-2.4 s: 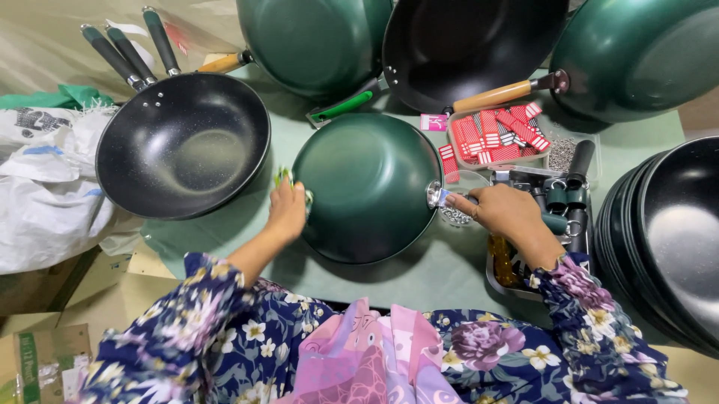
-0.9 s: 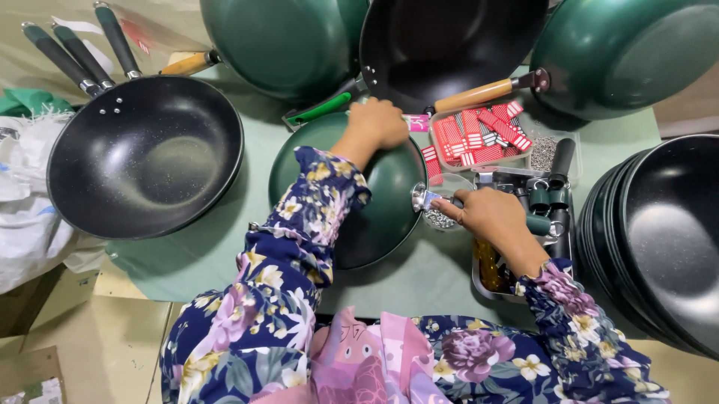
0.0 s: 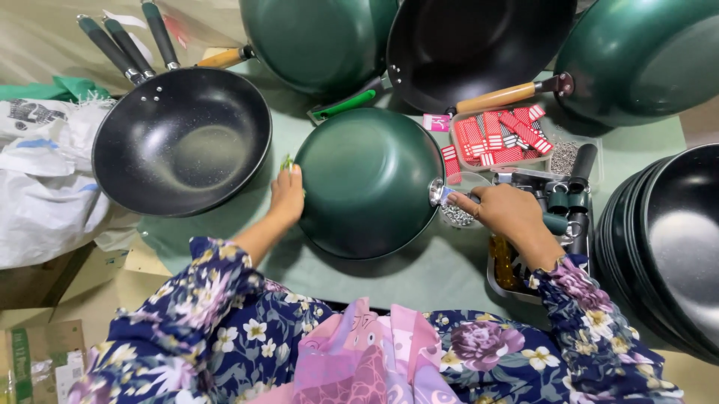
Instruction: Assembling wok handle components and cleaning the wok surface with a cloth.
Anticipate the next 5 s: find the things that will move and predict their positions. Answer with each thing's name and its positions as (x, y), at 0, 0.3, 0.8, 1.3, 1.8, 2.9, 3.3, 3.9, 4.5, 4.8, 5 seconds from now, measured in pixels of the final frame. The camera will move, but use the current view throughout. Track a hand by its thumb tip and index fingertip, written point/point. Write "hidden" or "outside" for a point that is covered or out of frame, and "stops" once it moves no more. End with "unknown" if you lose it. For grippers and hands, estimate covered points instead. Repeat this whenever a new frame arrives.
green and yellow patterned cloth: (289, 166) (308, 205) (403, 193) (450, 189) (448, 184) (466, 173) (482, 172) (589, 207) (569, 197) (611, 206) (545, 194)
left hand: (294, 172)/(292, 171) (339, 219)/(306, 199) (389, 234)/(415, 204) (451, 222)/(469, 200) (467, 193)/(469, 189) (479, 201)/(483, 172) (489, 207)/(509, 174) (586, 252)/(580, 219) (559, 232)/(569, 207) (595, 249)/(612, 223) (536, 224)/(543, 205)
right hand: (453, 195)/(472, 203) (452, 195)/(472, 203) (461, 191)/(475, 207) (475, 185)/(485, 207) (476, 188)/(486, 207) (530, 231)/(546, 204) (577, 191)/(580, 206) (650, 192)/(592, 185) (670, 190)/(587, 192) (678, 197)/(589, 191) (672, 194)/(586, 191)

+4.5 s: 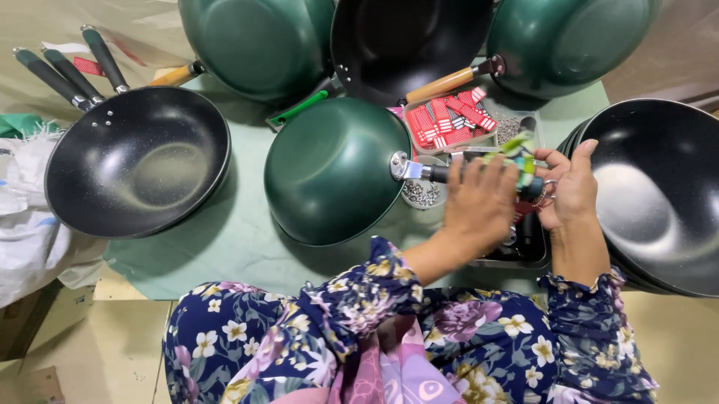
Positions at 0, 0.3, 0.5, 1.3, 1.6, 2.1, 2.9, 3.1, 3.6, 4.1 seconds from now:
green and yellow patterned cloth: (511, 158) (546, 160) (492, 159) (535, 162) (549, 162) (444, 153) (525, 159) (464, 154) (504, 154) (449, 141)
left hand: (508, 191)/(513, 167) (539, 201)/(550, 175) (488, 188)/(492, 170) (527, 197)/(535, 171) (539, 203)/(552, 175) (441, 184)/(446, 158) (507, 200)/(527, 167) (457, 185)/(468, 160) (481, 178)/(504, 154) (438, 161)/(449, 143)
right hand: (594, 140)/(529, 154) (601, 145)/(530, 153) (596, 143)/(529, 153) (599, 146)/(538, 145) (606, 150)/(545, 141) (596, 144)/(540, 139) (604, 149)/(547, 136) (601, 147)/(549, 138) (617, 140)/(558, 126) (577, 124)/(569, 113)

